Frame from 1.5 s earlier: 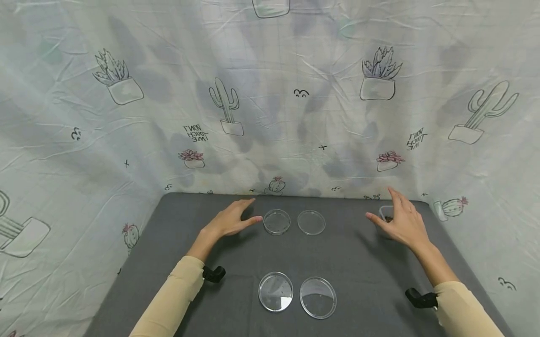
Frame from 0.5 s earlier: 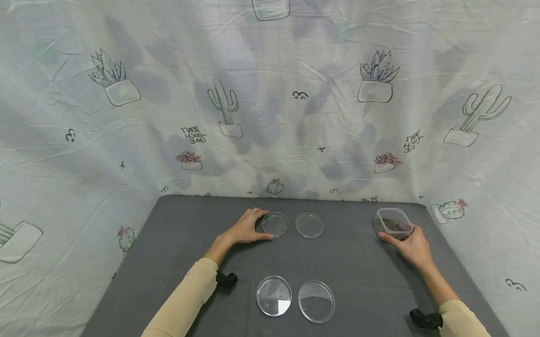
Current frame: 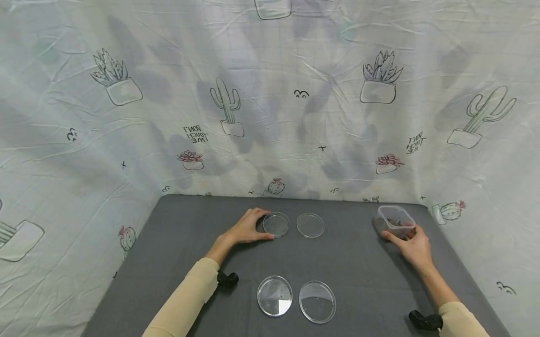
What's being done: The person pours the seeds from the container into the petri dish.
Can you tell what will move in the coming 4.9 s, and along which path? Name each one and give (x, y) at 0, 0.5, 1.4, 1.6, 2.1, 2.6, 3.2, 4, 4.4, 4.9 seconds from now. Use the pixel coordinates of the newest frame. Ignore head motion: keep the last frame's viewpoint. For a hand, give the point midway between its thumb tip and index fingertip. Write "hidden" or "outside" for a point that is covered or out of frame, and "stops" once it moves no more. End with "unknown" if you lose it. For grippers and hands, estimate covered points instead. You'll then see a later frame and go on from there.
clear square plastic seed container: (394, 223) (380, 214) (325, 205) (316, 204) (298, 205) (291, 210) (285, 212) stops
right hand: (397, 230) (382, 218) (334, 204) (325, 204) (303, 204) (294, 206) (284, 207) (280, 209) (280, 211) (286, 211)

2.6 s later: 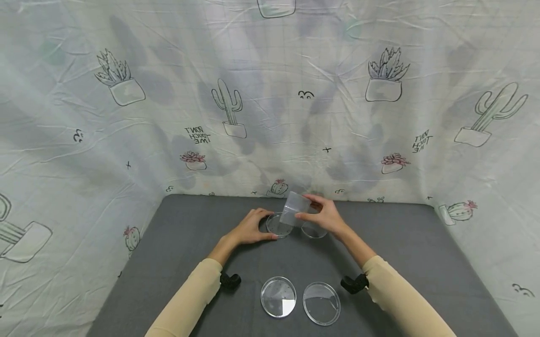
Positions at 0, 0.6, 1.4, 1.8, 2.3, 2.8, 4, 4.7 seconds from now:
clear square plastic seed container: (295, 209) (290, 211) (286, 211) (286, 213) (289, 213) (300, 206) (387, 211) (394, 221)
right hand: (298, 205) (288, 206) (284, 208) (284, 210) (290, 210) (303, 203) (396, 212) (401, 228)

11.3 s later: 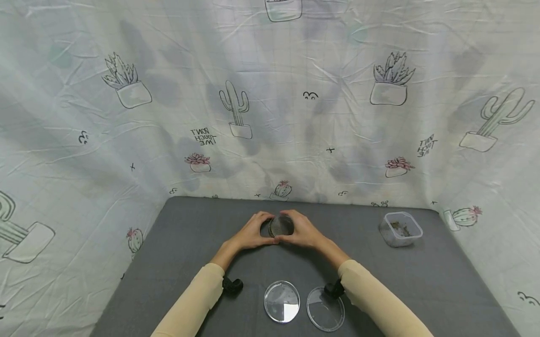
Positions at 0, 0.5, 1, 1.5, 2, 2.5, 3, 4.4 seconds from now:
left hand: (274, 230) (274, 230) (274, 230) (273, 231) (263, 237) (273, 276) (278, 300) (276, 306)
right hand: (275, 225) (272, 225) (272, 226) (272, 226) (296, 226) (348, 237) (387, 256) (404, 239)

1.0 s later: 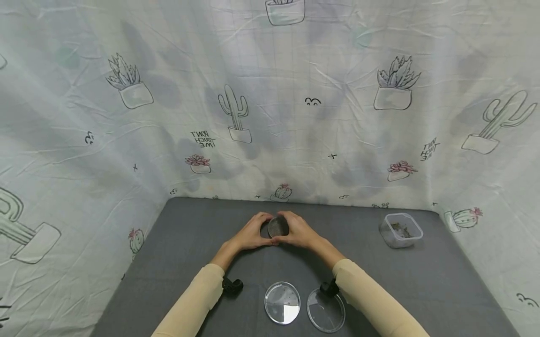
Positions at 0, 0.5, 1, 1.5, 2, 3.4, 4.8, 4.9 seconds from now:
clear square plastic seed container: (401, 230) (401, 230) (401, 230) (401, 230) (401, 230) (400, 229) (325, 267) (320, 271)
left hand: (274, 231) (273, 232) (264, 238) (274, 277) (279, 301) (277, 307) (277, 306) unknown
right hand: (272, 226) (272, 227) (296, 227) (349, 238) (387, 257) (404, 240) (333, 274) (328, 279)

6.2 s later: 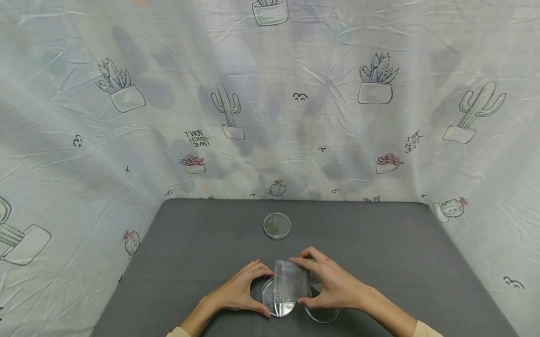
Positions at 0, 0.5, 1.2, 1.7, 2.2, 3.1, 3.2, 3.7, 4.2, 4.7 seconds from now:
clear square plastic seed container: (292, 282) (290, 279) (287, 281) (284, 290) (288, 284) (300, 263) (305, 256) (344, 224) (383, 218) (392, 218)
right hand: (291, 282) (288, 281) (285, 283) (280, 287) (285, 283) (306, 261) (313, 256) (354, 232) (390, 223) (398, 226)

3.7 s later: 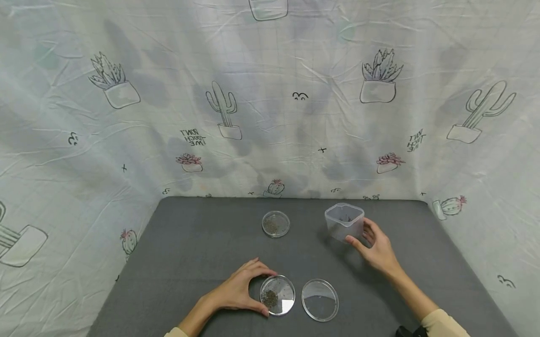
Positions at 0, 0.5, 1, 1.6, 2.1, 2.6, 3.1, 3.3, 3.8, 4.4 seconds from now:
clear square plastic seed container: (344, 222) (384, 216) (393, 217) stops
larger clear petri dish lid: (320, 300) (320, 300) (320, 300) (320, 300) (320, 300) (320, 300) (320, 300) (320, 300) (316, 294) (311, 293)
right hand: (354, 231) (391, 223) (399, 225) (396, 231) (400, 239) (378, 256) (337, 288) (330, 291) (321, 296) (314, 295)

